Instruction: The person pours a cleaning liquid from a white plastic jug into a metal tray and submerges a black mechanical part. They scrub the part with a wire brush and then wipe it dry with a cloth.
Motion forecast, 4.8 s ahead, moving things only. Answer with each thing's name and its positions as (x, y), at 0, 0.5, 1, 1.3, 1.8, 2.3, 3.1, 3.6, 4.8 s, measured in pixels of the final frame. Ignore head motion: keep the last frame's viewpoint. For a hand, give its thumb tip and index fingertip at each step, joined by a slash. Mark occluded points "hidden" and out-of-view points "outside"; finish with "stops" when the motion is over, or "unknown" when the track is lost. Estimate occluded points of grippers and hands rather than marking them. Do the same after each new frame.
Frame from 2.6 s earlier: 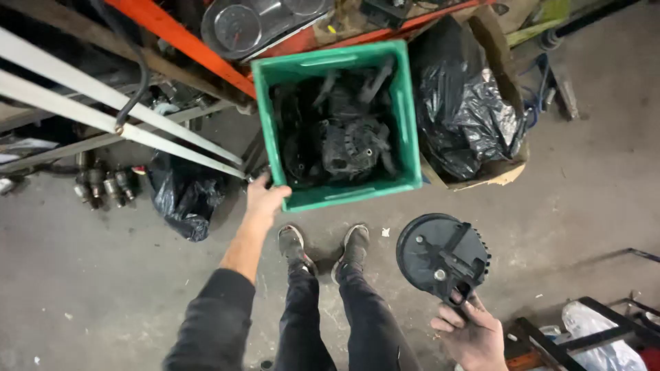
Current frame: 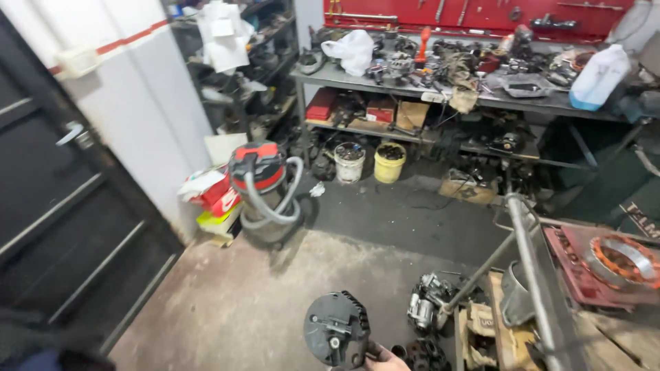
black round alternator cover: (336, 330) (371, 233) (394, 170) (442, 150) (494, 98) (523, 82) (540, 83) (540, 71) (541, 68)
white plastic jug of blue liquid: (599, 77) (599, 77) (599, 77) (599, 77) (599, 77) (617, 68) (650, 72) hidden (582, 36)

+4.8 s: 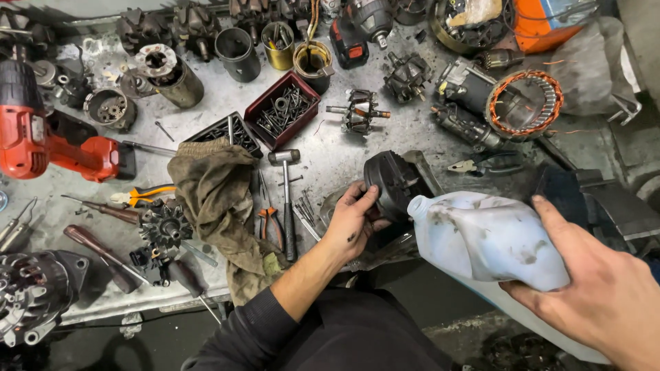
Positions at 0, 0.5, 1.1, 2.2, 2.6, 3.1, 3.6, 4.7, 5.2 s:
black round alternator cover: (392, 185) (398, 192) (395, 189) (398, 212) (400, 214) (397, 210) (398, 208) (392, 210) (382, 208)
white plastic jug of blue liquid: (505, 256) (502, 253) (489, 254) (524, 259) (532, 268) (530, 277) (517, 288) hidden (570, 195)
left hand: (374, 187)/(379, 183) (378, 193)/(382, 190) (384, 195)/(386, 195) (370, 203)/(375, 201) (367, 203)/(375, 202) (361, 200)/(370, 200) (367, 200)/(376, 206) (359, 204)/(368, 208) (347, 202)/(356, 200)
right hand: (507, 283)/(537, 199) (505, 280)/(531, 194) (495, 283)/(512, 194) (530, 279)/(569, 194) (535, 289)/(572, 205) (535, 302)/(566, 217) (526, 318)/(547, 231) unknown

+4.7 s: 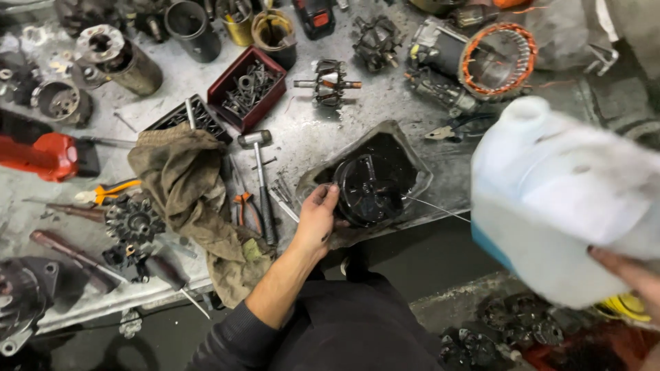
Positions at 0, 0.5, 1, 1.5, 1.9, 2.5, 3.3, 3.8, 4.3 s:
black round alternator cover: (368, 190) (359, 188) (357, 186) (361, 184) (360, 187) (351, 183) (359, 182) (348, 176) (346, 180)
white plastic jug of blue liquid: hidden (548, 158) (524, 160) (522, 167) (527, 164) stops
brush with long looped wire handle: (433, 207) (433, 207) (433, 207) (433, 207) (429, 204) (457, 219) (416, 243) (409, 234) (407, 235)
left hand: (334, 186)/(344, 189) (322, 185)/(332, 182) (320, 179)/(328, 175) (324, 174)/(332, 171) (321, 170)/(329, 166) (315, 170)/(317, 167) (333, 170)/(332, 166) (323, 168)/(325, 164) (319, 172)/(324, 167)

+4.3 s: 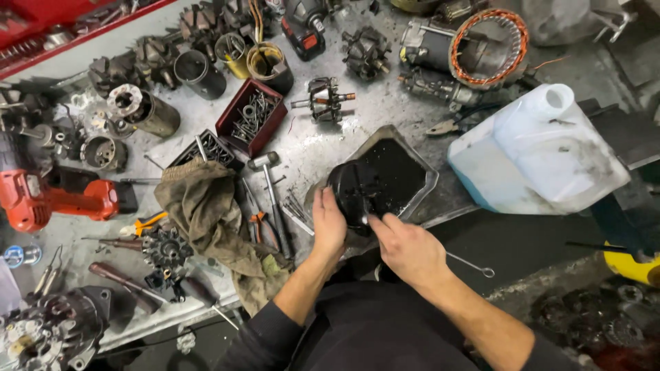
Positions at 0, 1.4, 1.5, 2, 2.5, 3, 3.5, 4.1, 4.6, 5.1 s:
black round alternator cover: (356, 192) (341, 183) (339, 189) (344, 198) (334, 192) (352, 193) (358, 193) (366, 202) (360, 189) (347, 186)
brush with long looped wire handle: (421, 241) (413, 240) (418, 254) (415, 204) (417, 236) (435, 209) (443, 202) (457, 201) (418, 237) (437, 251)
left hand: (327, 187)/(333, 181) (308, 185)/(313, 177) (303, 185)/(312, 177) (311, 188)/(324, 185) (305, 191)/(312, 182) (362, 218)/(351, 202) (369, 218)/(361, 203) (335, 196)/(341, 197) (329, 184)/(334, 181) (307, 184)/(319, 178)
right hand: (382, 235)/(367, 214) (380, 243)/(364, 222) (383, 248)/(367, 227) (376, 205)/(359, 188) (377, 235)/(363, 217) (385, 208)/(372, 186) (397, 208)/(382, 185) (408, 194)/(397, 174) (378, 225)/(366, 206) (402, 239)/(391, 219)

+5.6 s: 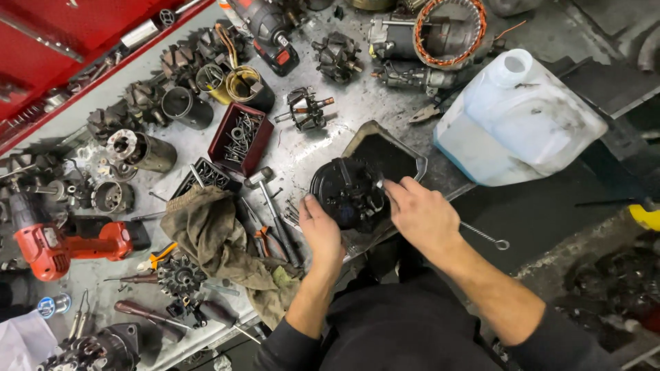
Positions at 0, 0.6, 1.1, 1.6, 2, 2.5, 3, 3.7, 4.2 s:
black round alternator cover: (346, 193) (338, 193) (351, 207) (343, 217) (342, 211) (337, 209) (344, 205) (336, 208) (344, 213)
brush with long looped wire handle: (433, 210) (423, 229) (450, 201) (453, 215) (447, 209) (433, 234) (444, 235) (445, 237) (457, 248)
left hand: (307, 197)/(315, 189) (304, 201)/(311, 193) (314, 200)/(323, 196) (308, 195)/(322, 204) (302, 189)/(317, 198) (305, 194)/(322, 184) (312, 195)/(328, 184) (310, 198)/(325, 188) (318, 197)/(334, 185)
right hand: (388, 206)/(382, 195) (385, 212)/(382, 202) (402, 193)/(396, 184) (396, 212)/(388, 201) (401, 211)/(396, 202) (392, 221)/(386, 207) (399, 231)/(394, 218) (407, 224)/(398, 209) (407, 244)/(394, 224)

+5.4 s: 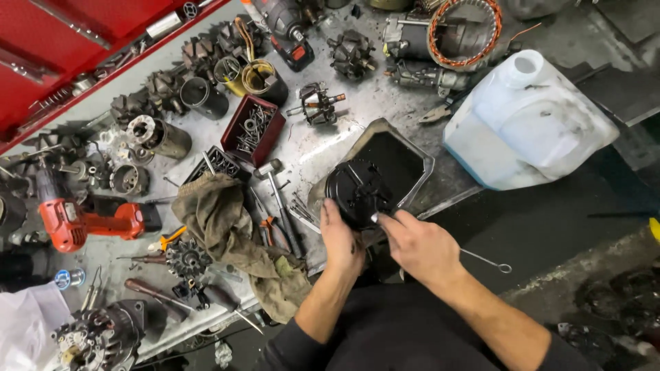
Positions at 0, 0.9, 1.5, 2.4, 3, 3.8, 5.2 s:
brush with long looped wire handle: (431, 240) (429, 245) (459, 223) (467, 200) (404, 210) (422, 234) (439, 179)
left hand: (326, 199)/(335, 191) (323, 197)/(330, 188) (347, 201)/(347, 195) (335, 205)/(335, 199) (328, 195)/(336, 191) (319, 195)/(337, 186) (345, 217)/(343, 208)
right hand: (388, 241)/(373, 224) (384, 236)/(372, 219) (408, 205)/(406, 194) (434, 190)/(436, 180) (356, 205)/(347, 189) (390, 208)/(388, 197) (389, 171)/(386, 158)

